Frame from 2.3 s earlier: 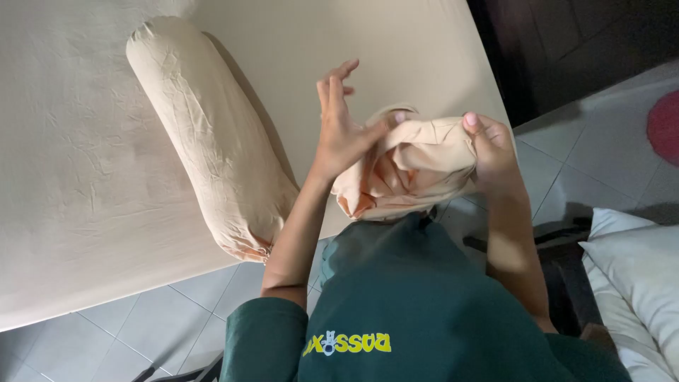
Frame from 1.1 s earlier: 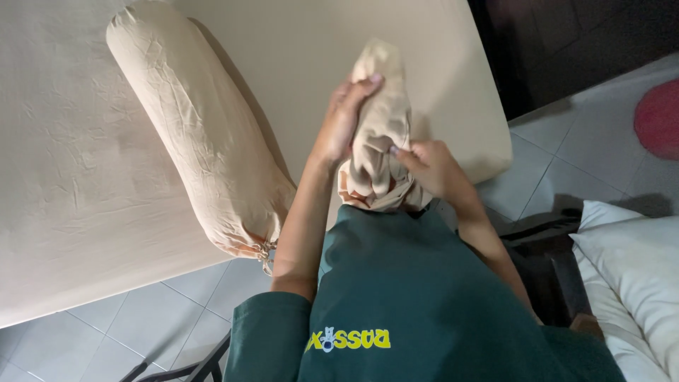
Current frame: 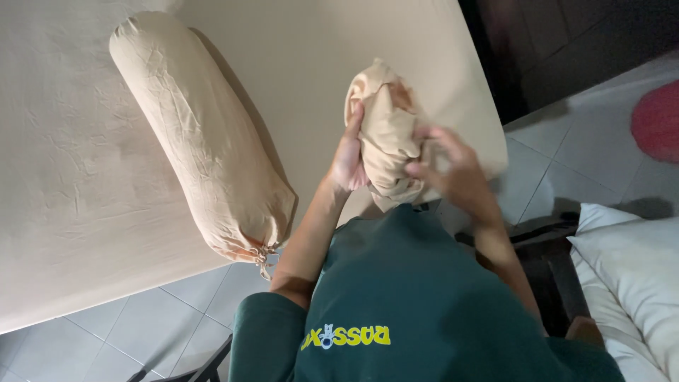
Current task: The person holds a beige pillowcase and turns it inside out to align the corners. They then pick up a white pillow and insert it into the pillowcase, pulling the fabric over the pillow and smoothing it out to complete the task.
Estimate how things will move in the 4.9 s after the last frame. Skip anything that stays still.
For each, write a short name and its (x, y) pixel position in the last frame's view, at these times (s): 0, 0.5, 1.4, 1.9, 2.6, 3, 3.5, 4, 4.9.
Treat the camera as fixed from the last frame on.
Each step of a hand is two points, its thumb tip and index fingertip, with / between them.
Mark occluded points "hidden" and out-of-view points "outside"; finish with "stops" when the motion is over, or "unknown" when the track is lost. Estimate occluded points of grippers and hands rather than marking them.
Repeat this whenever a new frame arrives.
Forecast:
beige pillowcase: (386, 136) (423, 157) (419, 158) (445, 166) (400, 171) (411, 166) (408, 148) (428, 139) (429, 162)
left hand: (359, 102)/(401, 112) (421, 164)/(391, 109) (351, 98)/(327, 97) (391, 146)/(397, 133) (402, 148)/(402, 157) (376, 136)/(377, 121) (381, 136)/(387, 130) (426, 165)/(395, 156) (400, 147)/(406, 142)
right hand: (398, 172)/(413, 132) (467, 117)/(450, 133) (520, 126)/(497, 126) (506, 133)/(487, 136) (438, 151)/(439, 153) (499, 144)/(490, 147) (406, 180)/(414, 163) (486, 118)/(471, 110) (488, 124)/(474, 145)

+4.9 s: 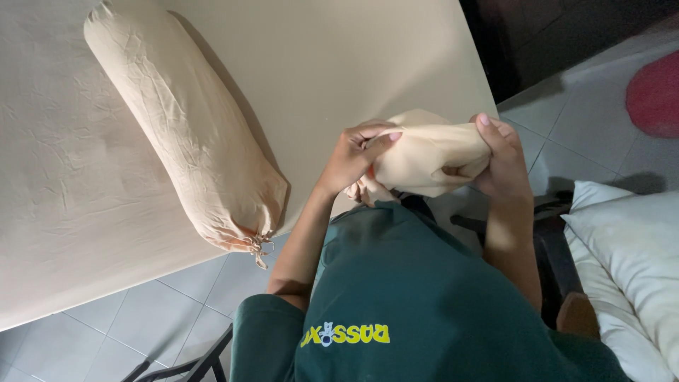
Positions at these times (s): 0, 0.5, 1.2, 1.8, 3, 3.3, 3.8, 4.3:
beige pillowcase: (426, 156) (430, 150) (420, 159) (413, 169) (375, 130) (366, 126) (397, 136) (417, 123)
left hand: (396, 141)/(403, 136) (417, 148)/(417, 153) (408, 149)/(410, 140) (424, 147)/(418, 144) (322, 56)/(325, 52) (227, 66)/(245, 73) (369, 123)/(329, 87) (379, 126)/(382, 129)
right hand: (486, 117)/(472, 138) (465, 119)/(453, 125) (435, 136)/(431, 145) (415, 167)/(441, 126) (415, 150)/(418, 133) (487, 130)/(493, 119) (491, 120)/(477, 129) (532, 96)/(580, 65)

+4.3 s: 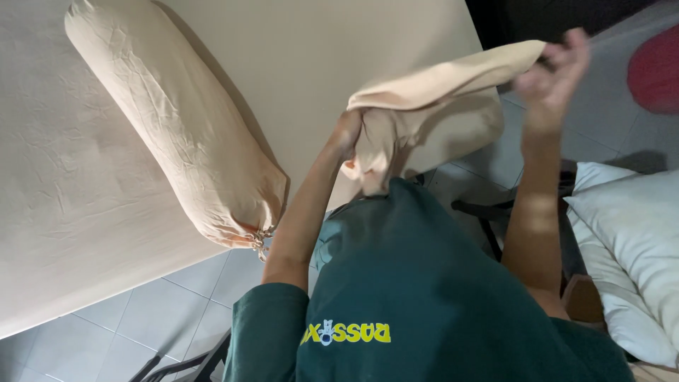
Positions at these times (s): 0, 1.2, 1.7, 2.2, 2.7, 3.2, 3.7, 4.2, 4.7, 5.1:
beige pillowcase: (408, 106) (402, 113) (407, 128) (413, 112) (413, 95) (416, 106) (409, 117) (408, 134) (402, 120) (399, 126)
left hand: (370, 111)/(373, 114) (337, 59)/(359, 72) (271, 50)/(291, 69) (345, 89)/(348, 75) (273, 70)/(282, 63) (292, 43)/(292, 77) (289, 105)/(301, 98) (325, 137)/(320, 123) (273, 95)/(264, 65) (279, 122)/(288, 117)
right hand: (526, 72)/(576, 36) (456, 89)/(455, 75) (477, 91)/(471, 94) (482, 68)/(472, 72) (612, 58)/(601, 44) (569, 89)/(559, 78) (549, 107)/(542, 108) (522, 95)/(511, 91) (539, 109)/(547, 92) (509, 116)/(499, 102)

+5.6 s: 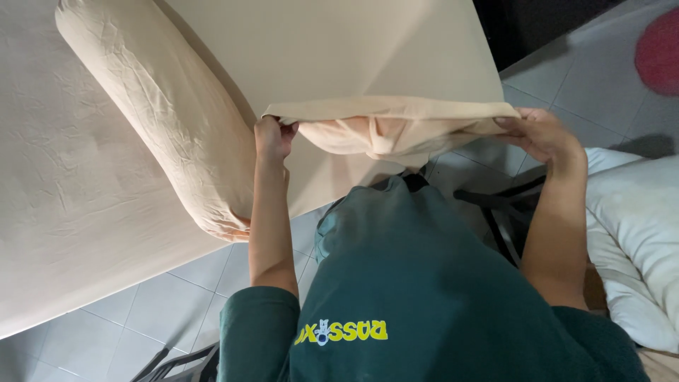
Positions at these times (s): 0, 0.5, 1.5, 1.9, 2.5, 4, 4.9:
beige pillowcase: (390, 125) (425, 117) (386, 157) (361, 0) (369, 104) (353, 110) (353, 110)
white pillow: (639, 216) (639, 216) (639, 216) (639, 216) (639, 216) outside (660, 162)
left hand: (276, 121)/(285, 111) (299, 124)/(294, 132) (314, 173)/(318, 172) (202, 42)/(210, 49) (335, 224)/(312, 205) (557, 226)/(521, 262) (507, 185)/(484, 182)
right hand: (502, 120)/(493, 117) (580, 90)/(577, 104) (458, 171)/(446, 158) outside (431, 169)/(454, 154) (678, 214)/outside outside

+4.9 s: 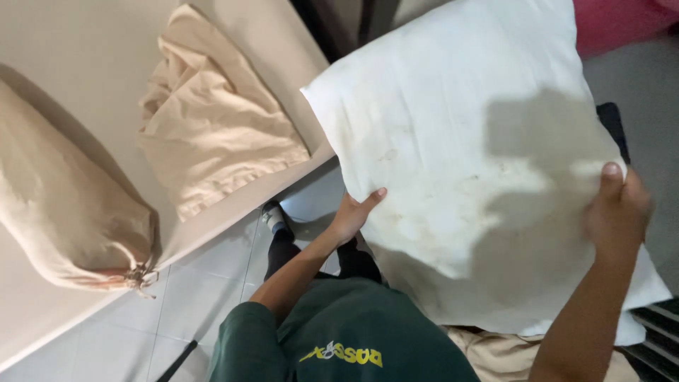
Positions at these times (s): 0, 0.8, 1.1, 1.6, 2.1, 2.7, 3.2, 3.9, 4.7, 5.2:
beige pillowcase: (217, 122) (217, 122) (217, 122) (241, 141) (241, 109) (238, 104) (207, 83) (228, 94) (227, 88) (264, 97)
white pillow: (477, 170) (329, 167) (337, 131) (340, 116) (331, 150) (298, 142) (231, 110) (254, 111) (276, 109) (324, 133)
left hand: (381, 193)/(371, 186) (333, 249)/(324, 236) (327, 222)/(328, 220) (330, 213)/(327, 208) (223, 158)/(200, 146) (235, 118)/(244, 128) (252, 102)/(263, 101) (262, 85)/(261, 72) (301, 143)/(306, 123) (257, 185)/(237, 179)
right hand: (618, 165)/(603, 185) (484, 151)/(483, 163) (428, 93)/(437, 86) (307, 145)/(302, 128) (332, 237)/(307, 216) (309, 106)/(328, 107) (272, 129)/(291, 105) (284, 137)/(300, 134) (310, 93)/(309, 95) (329, 82)/(341, 48)

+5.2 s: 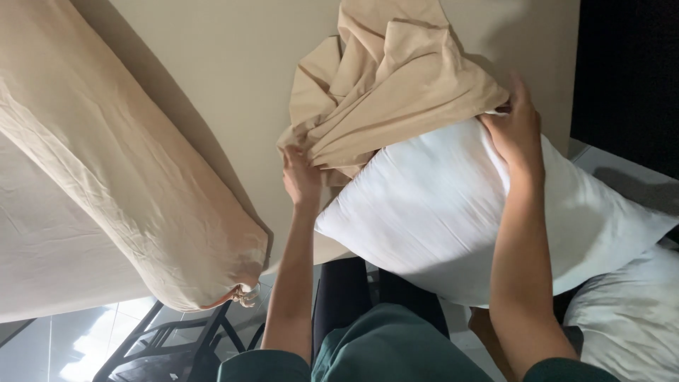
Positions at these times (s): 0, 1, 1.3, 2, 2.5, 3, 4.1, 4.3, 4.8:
beige pillowcase: (387, 90) (386, 90) (376, 98) (366, 101) (335, 75) (292, 35) (333, 43) (343, 51) (339, 46)
white pillow: (483, 212) (479, 194) (483, 194) (486, 191) (472, 168) (413, 156) (358, 172) (344, 175) (354, 171)
left hand: (318, 165)/(300, 152) (305, 178)/(302, 174) (322, 185)/(332, 189) (354, 179)/(355, 182) (367, 143)/(330, 138) (284, 85)/(276, 58) (388, 39)/(390, 27) (483, 99)/(493, 101) (429, 98)/(441, 88)
right hand: (478, 112)/(514, 75) (424, 165)/(430, 163) (444, 142)/(448, 142) (384, 172)/(383, 162) (416, 151)/(431, 110) (505, 179)/(488, 211) (406, 119)/(408, 72) (402, 136)/(395, 130) (438, 120)/(472, 82)

